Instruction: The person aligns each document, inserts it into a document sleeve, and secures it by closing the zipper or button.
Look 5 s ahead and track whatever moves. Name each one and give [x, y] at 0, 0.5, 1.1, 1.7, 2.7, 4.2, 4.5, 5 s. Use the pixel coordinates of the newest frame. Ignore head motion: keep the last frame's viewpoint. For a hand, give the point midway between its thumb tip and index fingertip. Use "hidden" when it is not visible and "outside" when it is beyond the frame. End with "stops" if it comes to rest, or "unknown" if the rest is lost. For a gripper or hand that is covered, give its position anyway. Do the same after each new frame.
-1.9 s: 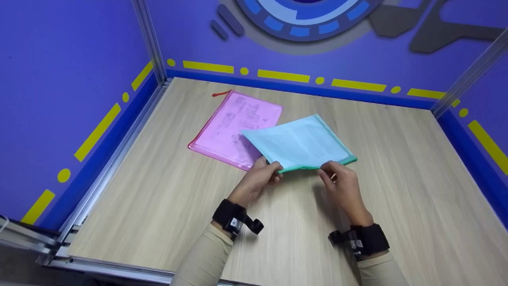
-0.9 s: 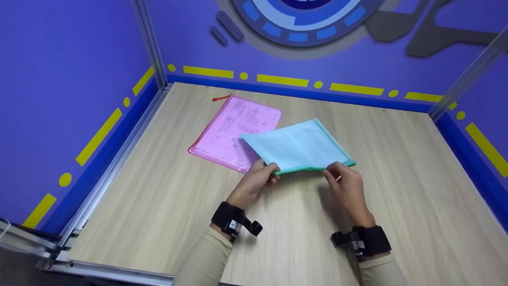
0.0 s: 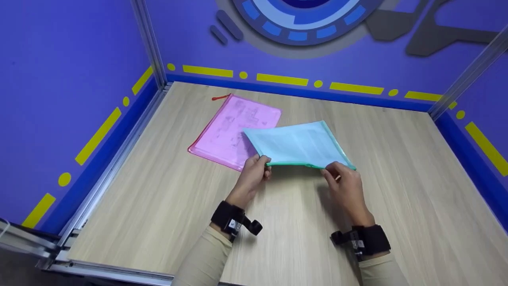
left hand: [273, 163] [272, 164] [268, 162] [266, 161] [263, 158] [257, 156] stops
right hand: [325, 175] [325, 175] [328, 173] [328, 173] [331, 172] [335, 171] [337, 171] [340, 170]

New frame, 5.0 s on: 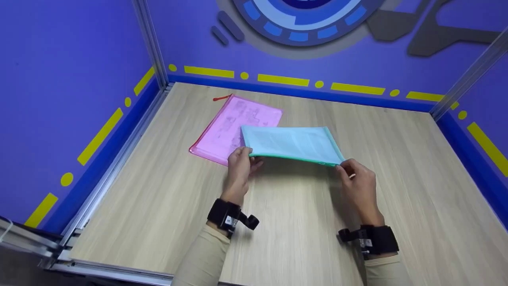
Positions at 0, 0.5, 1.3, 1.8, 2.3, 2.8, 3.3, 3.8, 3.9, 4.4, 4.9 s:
left hand: [255, 155] [250, 153] [247, 152] [247, 151] [243, 151] stops
right hand: [340, 171] [343, 170] [344, 170] [345, 169] [347, 169] [350, 168] [357, 166] [360, 166] [362, 166] [366, 165] [369, 165]

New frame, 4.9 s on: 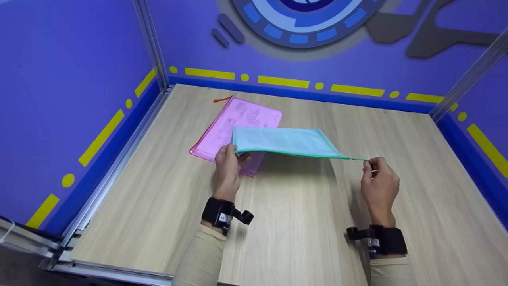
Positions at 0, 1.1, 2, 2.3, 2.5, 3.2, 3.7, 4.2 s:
light blue-green zipper document sleeve: [284, 142] [301, 150] [331, 126] [324, 126] [317, 127] [304, 156] [311, 150] [311, 150]
pink zipper document sleeve: [232, 130] [232, 130] [232, 130] [232, 130] [232, 130] [232, 130] [236, 137] [243, 139]
left hand: [240, 150] [282, 156] [278, 153] [273, 153] [270, 153] [253, 167] [253, 173] [247, 169]
right hand: [369, 166] [332, 175] [344, 161] [336, 163] [334, 162] [315, 186] [321, 184] [321, 183]

